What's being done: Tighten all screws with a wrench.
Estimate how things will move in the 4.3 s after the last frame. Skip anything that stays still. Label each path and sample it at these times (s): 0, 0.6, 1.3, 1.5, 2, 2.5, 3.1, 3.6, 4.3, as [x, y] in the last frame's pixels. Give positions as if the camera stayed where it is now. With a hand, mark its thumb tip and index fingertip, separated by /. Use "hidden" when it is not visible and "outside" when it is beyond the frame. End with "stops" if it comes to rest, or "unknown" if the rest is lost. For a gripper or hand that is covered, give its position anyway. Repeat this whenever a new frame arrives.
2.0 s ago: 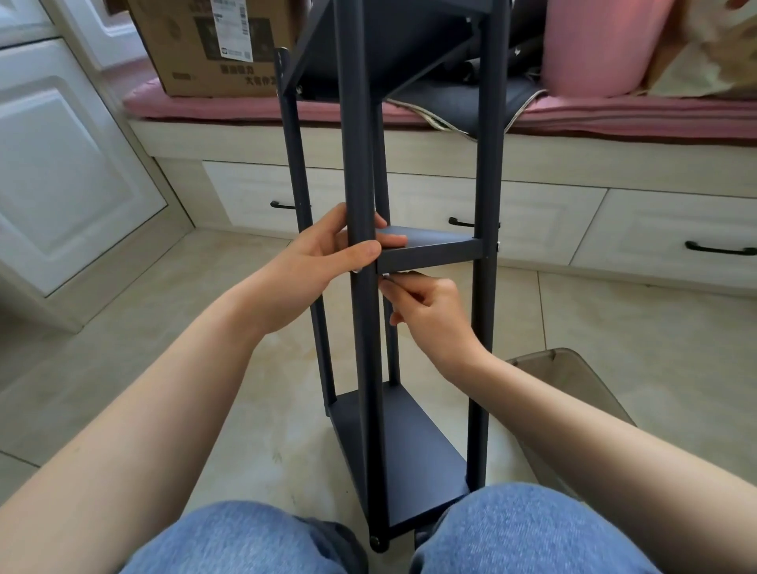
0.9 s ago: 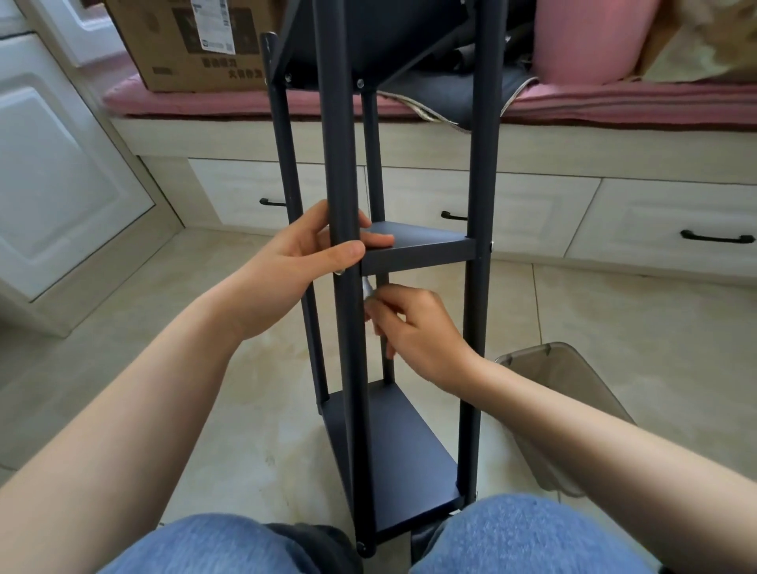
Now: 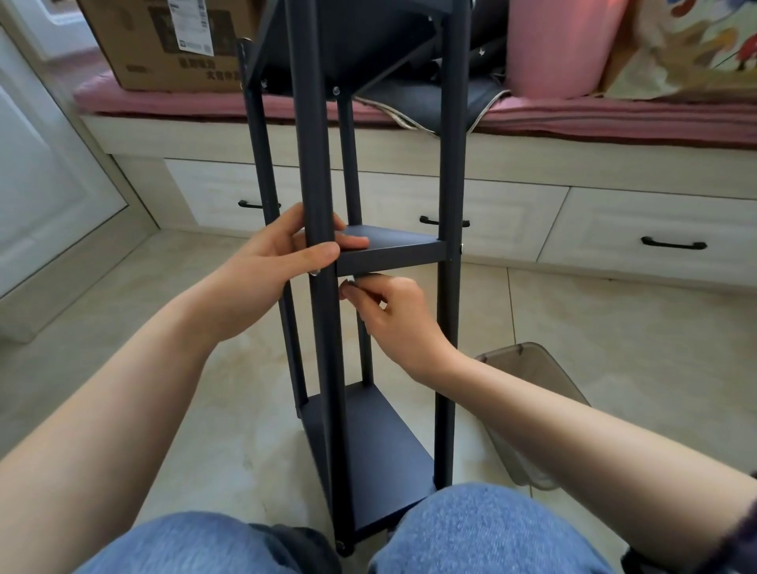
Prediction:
black three-tier shelf: [357, 244] [366, 244] [364, 246] [369, 252] [392, 257] [381, 257] [388, 262] [364, 272] [336, 285]
small metal wrench: [350, 283] [360, 298] [371, 315] [421, 336] [545, 377] hidden hidden hidden hidden
left hand: [338, 241]/[345, 225] [344, 245]/[352, 230] [345, 253]/[348, 238] [355, 264]/[359, 246] [385, 273]/[386, 243] [375, 266]/[377, 241] [396, 292]/[392, 253] [377, 331]/[369, 264] [407, 336]/[418, 293]
right hand: [349, 286]/[336, 292] [340, 279]/[326, 276] [369, 329]/[356, 341] [420, 353]/[409, 366] [551, 394]/[570, 417] [534, 415]/[541, 424] [524, 289]/[514, 317] [489, 227]/[484, 187] [476, 237]/[463, 204]

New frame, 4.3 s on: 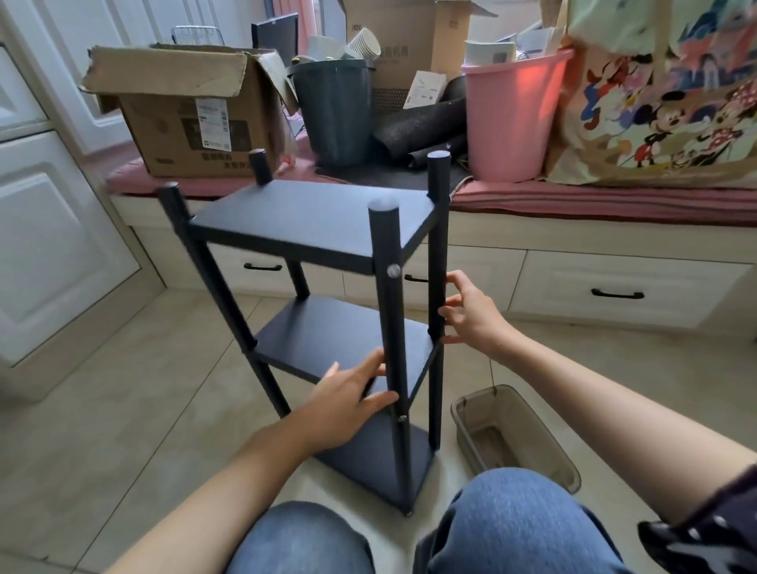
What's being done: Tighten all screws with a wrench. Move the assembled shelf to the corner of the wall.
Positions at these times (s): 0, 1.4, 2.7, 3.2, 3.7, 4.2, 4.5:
black three-tier shelf: [341, 346] [338, 346] [356, 251] [351, 203] [348, 184] [346, 171] [334, 106]
left hand: [396, 384]/[403, 350] [242, 308]/[221, 303] [275, 206]/[280, 215] [285, 196]/[275, 181] [263, 161]/[271, 184] [272, 157]/[257, 166] [246, 86]/[232, 102]
right hand: [444, 305]/[434, 281] [412, 301]/[429, 264] [429, 204]/[427, 192] [427, 177]/[429, 170] [422, 161]/[440, 179] [424, 158]/[440, 166] [436, 99]/[444, 109]

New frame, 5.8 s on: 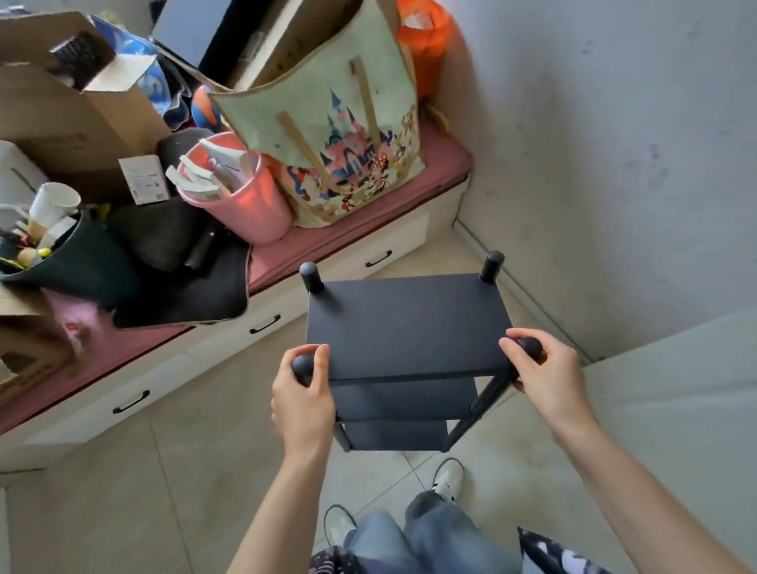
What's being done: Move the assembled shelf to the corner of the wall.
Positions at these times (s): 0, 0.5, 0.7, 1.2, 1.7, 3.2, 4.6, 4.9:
black three-tier shelf: [405, 365] [489, 266] [494, 229] [504, 172] [494, 167] [477, 201] [497, 195] [497, 198]
left hand: [318, 345]/[321, 355] [416, 245]/[418, 257] [428, 212]/[430, 225] [455, 161]/[454, 171] [452, 161]/[450, 166] [431, 204]/[422, 200] [467, 164]/[462, 167] [471, 164]/[467, 170]
right hand: [500, 340]/[502, 333] [569, 257]/[573, 262] [570, 227]/[574, 232] [570, 181]/[572, 175] [543, 183]/[543, 176] [519, 186]/[526, 183] [545, 200]/[554, 206] [547, 207]/[553, 216]

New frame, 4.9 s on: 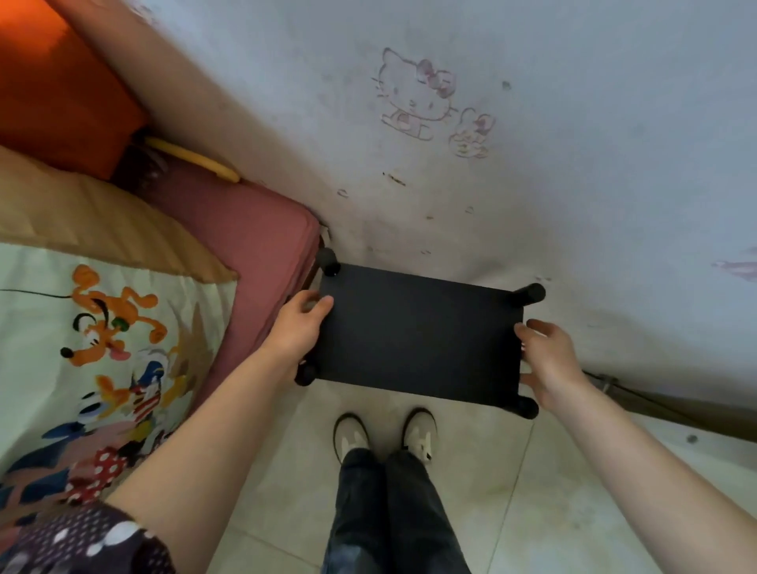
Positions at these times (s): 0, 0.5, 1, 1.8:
black three-tier shelf: [418, 337] [412, 316] [385, 288] [389, 294]
left hand: [328, 290]/[325, 287] [326, 262]/[325, 265] [309, 228]/[308, 234] [291, 281]/[286, 258]
right hand: [520, 324]/[528, 320] [505, 321]/[517, 309] [474, 302]/[487, 290] [484, 318]/[487, 306]

